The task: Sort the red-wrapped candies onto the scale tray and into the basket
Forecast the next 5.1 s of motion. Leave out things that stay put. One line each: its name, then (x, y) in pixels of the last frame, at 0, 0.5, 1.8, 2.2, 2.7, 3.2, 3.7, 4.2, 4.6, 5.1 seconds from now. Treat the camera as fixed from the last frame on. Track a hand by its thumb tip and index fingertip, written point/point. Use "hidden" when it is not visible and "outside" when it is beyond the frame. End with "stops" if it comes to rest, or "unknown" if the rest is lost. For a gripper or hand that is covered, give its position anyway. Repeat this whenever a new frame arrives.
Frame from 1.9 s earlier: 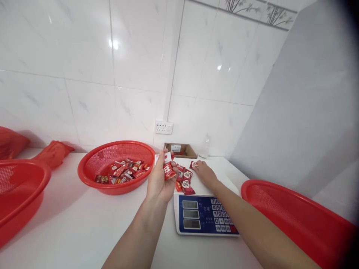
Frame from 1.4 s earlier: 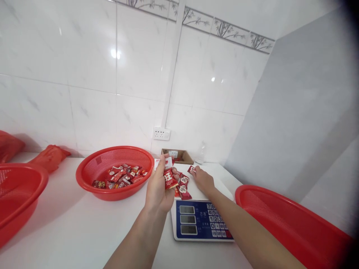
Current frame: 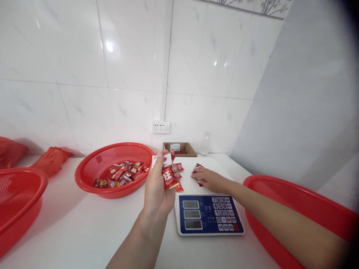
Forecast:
bunch of red candy packets: (169, 178) (169, 177) (173, 179) (173, 179) (175, 180) (176, 181) (177, 181) (183, 185) (189, 187) (193, 182)
white candy packet with red fruit print: (165, 160) (166, 159) (172, 161) (172, 161) (174, 161) (175, 162) (175, 162) (184, 166) (187, 169) (192, 164)
left hand: (163, 152)/(166, 151) (163, 152)/(168, 151) (173, 154)/(173, 153) (173, 154)/(173, 153) (172, 153)/(175, 152) (176, 154)/(175, 154) (176, 155)/(175, 153) (180, 154)/(188, 158) (186, 157)/(189, 162) (191, 158)/(190, 159)
right hand: (196, 181)/(189, 177) (177, 184)/(171, 175) (209, 176)/(199, 164) unknown

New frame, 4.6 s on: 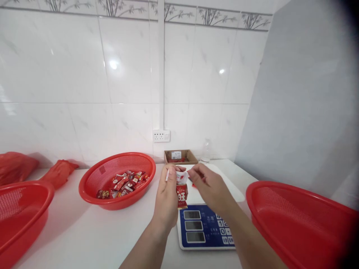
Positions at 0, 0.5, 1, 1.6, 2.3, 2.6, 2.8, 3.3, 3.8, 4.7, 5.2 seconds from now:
bunch of red candy packets: (181, 196) (186, 190) (196, 200) (196, 204) (198, 205) (192, 200) (191, 197) (195, 199) (195, 199) (191, 197) (187, 194)
white candy packet with red fruit print: (181, 177) (185, 172) (200, 182) (200, 185) (205, 188) (196, 184) (194, 177) (195, 178) (194, 177) (193, 173) (189, 172)
left hand: (177, 166)/(182, 171) (183, 167)/(184, 167) (193, 173)/(192, 173) (192, 176)/(192, 184) (190, 179)/(193, 186) (182, 175)/(184, 180) (183, 175)/(182, 178) (189, 179)/(189, 180) (194, 177)/(191, 181) (195, 175)/(194, 165) (187, 170)/(187, 178)
right hand: (188, 168)/(189, 176) (189, 174)/(193, 185) (195, 179)/(206, 196) (189, 184)/(205, 195) (199, 182)/(217, 200) (197, 183)/(199, 191) (197, 178)/(193, 177) (202, 178)/(200, 184) (204, 175)/(202, 185) (196, 171)/(193, 183) (190, 172)/(188, 182)

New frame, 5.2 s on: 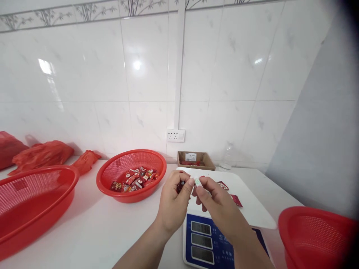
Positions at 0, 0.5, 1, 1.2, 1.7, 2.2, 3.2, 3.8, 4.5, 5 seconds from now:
white candy packet with red fruit print: (196, 182) (195, 184) (202, 185) (207, 191) (210, 191) (208, 187) (226, 172) (205, 182) hidden hidden
dark red packet with white label: (236, 200) (236, 200) (236, 200) (236, 200) (236, 200) (236, 200) (236, 200) (236, 200) (236, 200) (225, 195)
left hand: (193, 179)/(193, 187) (190, 177)/(190, 186) (191, 177)/(191, 184) (195, 180)/(194, 186) (198, 183)/(194, 187) (198, 180)/(195, 188) (197, 181)/(193, 166) (197, 180)/(196, 184) (196, 184)/(191, 174) (195, 182)/(191, 174)
right hand: (197, 182)/(195, 193) (200, 178)/(198, 192) (195, 180)/(197, 193) (192, 183)/(198, 196) (198, 183)/(205, 200) (200, 184)/(203, 197) (227, 172)/(216, 178) (201, 181)/(199, 191) (277, 176)/(273, 170) (229, 198)/(220, 186)

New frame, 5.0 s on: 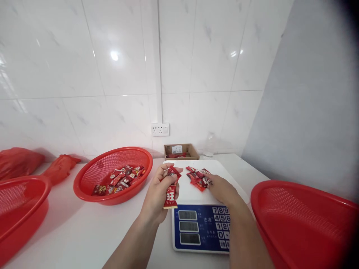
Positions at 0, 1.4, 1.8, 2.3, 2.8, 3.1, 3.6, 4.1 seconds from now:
orange-red candy packet: (199, 186) (199, 186) (193, 180) (197, 184) (197, 181) (196, 181) (196, 177) (191, 172)
dark red packet with white label: (208, 182) (172, 169) (171, 168) (170, 167) (173, 168) (174, 169) (174, 169) (177, 172)
left hand: (177, 174)/(173, 167) (174, 168)/(176, 172) (172, 167)/(175, 169) (172, 166)/(175, 169) (174, 168)/(176, 173) (175, 169)/(176, 175) (175, 169)/(175, 175) (178, 171)/(179, 177)
right hand: (211, 184)/(203, 174) (196, 171)/(195, 168) (193, 182)/(190, 173) (198, 186)/(195, 176) (196, 180)/(196, 177) (196, 182)/(194, 176) (196, 174)/(194, 172) (191, 167)/(195, 163)

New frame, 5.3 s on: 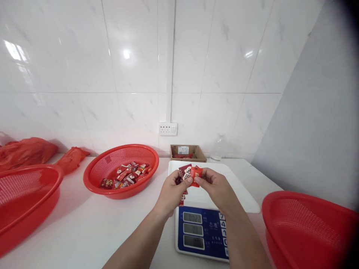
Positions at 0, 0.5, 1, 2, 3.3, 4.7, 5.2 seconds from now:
orange-red candy packet: (196, 176) (195, 175) (193, 178) (204, 190) stops
dark red candy packet: (210, 175) (210, 175) (210, 175) (210, 175) (207, 179) (200, 179) (203, 181)
left hand: (192, 176)/(192, 175) (188, 172)/(190, 174) (190, 173)/(191, 175) (186, 171)/(188, 169) stops
right hand: (194, 176)/(192, 176) (196, 175)/(196, 173) (197, 175)/(192, 178) (203, 181)/(205, 191) (210, 179)/(207, 176) (204, 180)/(199, 175) (203, 189)/(200, 187)

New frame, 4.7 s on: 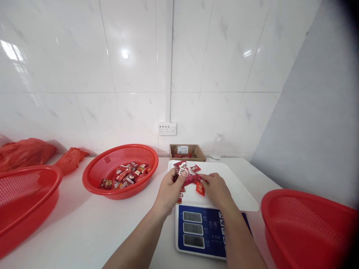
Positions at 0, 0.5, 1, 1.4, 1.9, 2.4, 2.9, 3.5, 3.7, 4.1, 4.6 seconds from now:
bunch of red candy packets: (181, 195) (180, 195) (180, 195) (180, 195) (174, 193) (169, 191) (171, 198) stops
dark red packet with white label: (183, 170) (184, 171) (184, 170) (183, 171) (177, 165) (172, 163) (175, 166) stops
small red candy with white label: (195, 169) (195, 169) (195, 169) (195, 169) (193, 167) (210, 170) (230, 198) hidden hidden hidden hidden
left hand: (187, 171)/(189, 169) (187, 170)/(190, 168) (187, 171)/(189, 169) (186, 171)/(188, 169) (178, 166)/(181, 162) (173, 164)/(177, 163) (177, 168)/(180, 167) (176, 169)/(179, 168) (177, 169)/(179, 166) (179, 169)/(181, 169) (180, 169)/(181, 168)
right hand: (203, 179)/(198, 175) (202, 189)/(199, 186) (204, 188)/(200, 187) (204, 183)/(200, 182) (196, 166)/(191, 166) (209, 169)/(212, 168) (224, 188)/(228, 190) (208, 182)/(201, 180) (209, 182)/(200, 180) (208, 181)/(198, 179) (207, 181)/(197, 178)

